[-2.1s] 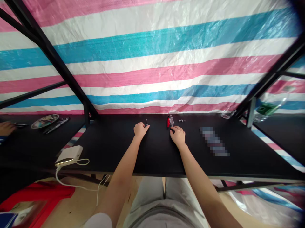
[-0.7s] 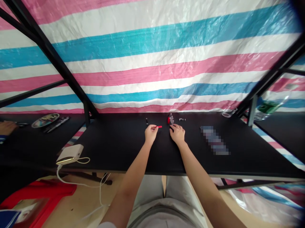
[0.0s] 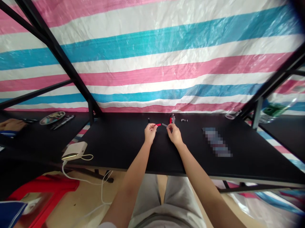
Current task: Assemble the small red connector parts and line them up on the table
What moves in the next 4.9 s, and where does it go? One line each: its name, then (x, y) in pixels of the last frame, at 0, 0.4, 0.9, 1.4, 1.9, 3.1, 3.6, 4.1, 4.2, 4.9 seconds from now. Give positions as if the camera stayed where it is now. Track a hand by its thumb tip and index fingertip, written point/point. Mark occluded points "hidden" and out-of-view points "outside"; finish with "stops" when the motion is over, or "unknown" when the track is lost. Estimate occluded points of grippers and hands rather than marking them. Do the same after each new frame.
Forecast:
red connector sleeve: (158, 125) (158, 126) (159, 125) (157, 126) (158, 125) (160, 127) (160, 128) (155, 123) (154, 121) (150, 121)
gray connector insert: (164, 125) (159, 132) (161, 129) (163, 128) (164, 128) (163, 127) (159, 127) (155, 127) (154, 125) (150, 124)
left hand: (157, 126)/(156, 125) (158, 127)/(157, 126) (158, 126)/(156, 126) (156, 126)/(155, 126) (157, 126)/(155, 126) (159, 127)/(158, 126) (159, 127)/(158, 126) (146, 128)/(147, 128) stops
right hand: (168, 128)/(168, 127) (167, 129)/(166, 126) (161, 131)/(160, 128) (166, 130)/(165, 129) (164, 128)/(164, 127) (164, 128)/(163, 127) (162, 130)/(161, 128) (155, 127)/(156, 127) (154, 125)/(154, 125) (150, 125)/(152, 124)

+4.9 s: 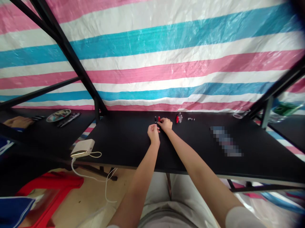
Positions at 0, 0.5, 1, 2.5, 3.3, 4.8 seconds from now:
red connector sleeve: hidden hidden (179, 119) (167, 123) (171, 126) (164, 118)
gray connector insert: hidden hidden hidden (173, 124) (173, 128) (164, 122)
left hand: (155, 125)/(156, 126) (177, 129)/(177, 122) (177, 122)/(179, 121) (166, 126)/(165, 124) (170, 127)/(170, 122) (161, 126)/(161, 125)
right hand: (158, 123)/(160, 122) (182, 123)/(182, 123) (181, 126)/(180, 123) (177, 126)/(176, 123) (172, 129)/(171, 126) (171, 119)/(172, 119)

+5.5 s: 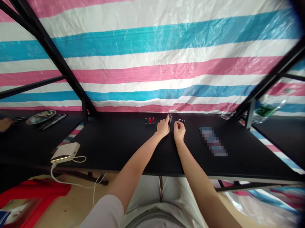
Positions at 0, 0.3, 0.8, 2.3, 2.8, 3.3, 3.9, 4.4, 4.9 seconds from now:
left hand: (169, 126)/(169, 115) (168, 122)/(169, 121) (156, 126)/(156, 126) (153, 125)/(151, 123) (160, 129)/(157, 121) (151, 126)/(150, 122) (151, 127)/(150, 125) stops
right hand: (176, 122)/(176, 122) (175, 123)/(174, 122) (166, 127)/(168, 122) (165, 127)/(163, 124) (163, 127)/(163, 124) (160, 126)/(161, 125) (154, 125)/(157, 124) (165, 116)/(168, 112) (166, 120)/(166, 117)

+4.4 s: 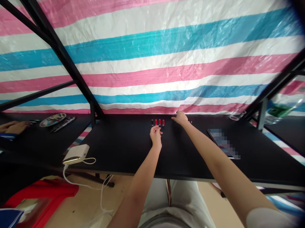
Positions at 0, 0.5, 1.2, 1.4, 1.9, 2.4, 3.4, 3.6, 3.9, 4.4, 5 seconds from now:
black connector sleeve: hidden (174, 119) (170, 131) (168, 132) (164, 128) (165, 127) (171, 126) (172, 127) (171, 127) (169, 122) (169, 122)
left hand: (159, 128)/(159, 127) (160, 129)/(160, 127) (169, 133)/(173, 129) (169, 133)/(171, 128) (164, 129)/(163, 127) (165, 129)/(164, 127) (169, 134)/(171, 123) (168, 135)/(173, 124) (168, 133)/(170, 123) (160, 130)/(161, 126) (161, 128)/(161, 126)
right hand: (173, 118)/(176, 113) (174, 121)/(173, 119) (170, 132)/(170, 127) (171, 132)/(170, 129) (173, 130)/(170, 127) (173, 130)/(170, 127) (174, 129)/(172, 125) (175, 129)/(173, 125) (174, 129)/(173, 127) (169, 125)/(169, 125) (173, 127)/(173, 125)

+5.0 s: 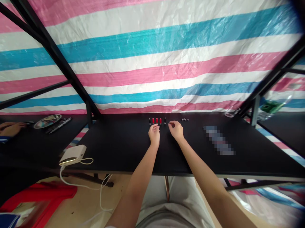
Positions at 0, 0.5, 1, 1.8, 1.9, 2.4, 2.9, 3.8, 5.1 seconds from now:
black connector sleeve: (165, 120) (165, 120) (165, 120) (165, 120) (165, 120) (166, 120) (170, 122) (164, 129) (160, 127)
gray connector insert: (165, 124) (165, 124) (165, 124) (165, 124) (165, 124) (168, 124) (171, 125) (166, 129) (164, 129)
right hand: (170, 125)/(169, 124) (174, 127)/(172, 126) (174, 127)/(172, 125) (165, 130)/(164, 125) (164, 130)/(164, 125) (164, 129)/(164, 123) (172, 125)/(170, 125) (167, 128)/(165, 131) (165, 130)/(165, 132)

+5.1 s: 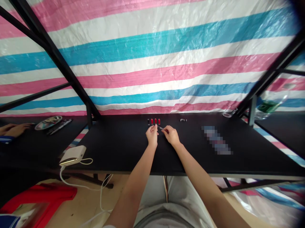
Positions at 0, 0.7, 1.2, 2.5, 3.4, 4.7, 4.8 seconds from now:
black connector sleeve: (158, 127) (159, 126) (164, 127) (169, 119) stops
gray connector insert: (159, 125) (159, 125) (159, 125) (159, 125) hidden (165, 128) (165, 128)
gray connector insert: (162, 129) (162, 126) (166, 128) (171, 119) stops
left hand: (157, 125)/(157, 126) (160, 127)/(159, 126) (159, 132)/(163, 125) (161, 131)/(164, 129) (163, 128)/(159, 117) (163, 128)/(163, 128) (162, 127)/(163, 128)
right hand: (163, 130)/(163, 132) (164, 129)/(163, 127) (165, 128)/(166, 129) (170, 121)/(171, 117) (173, 126)/(172, 123) (167, 127)/(165, 132) (167, 127)/(165, 132)

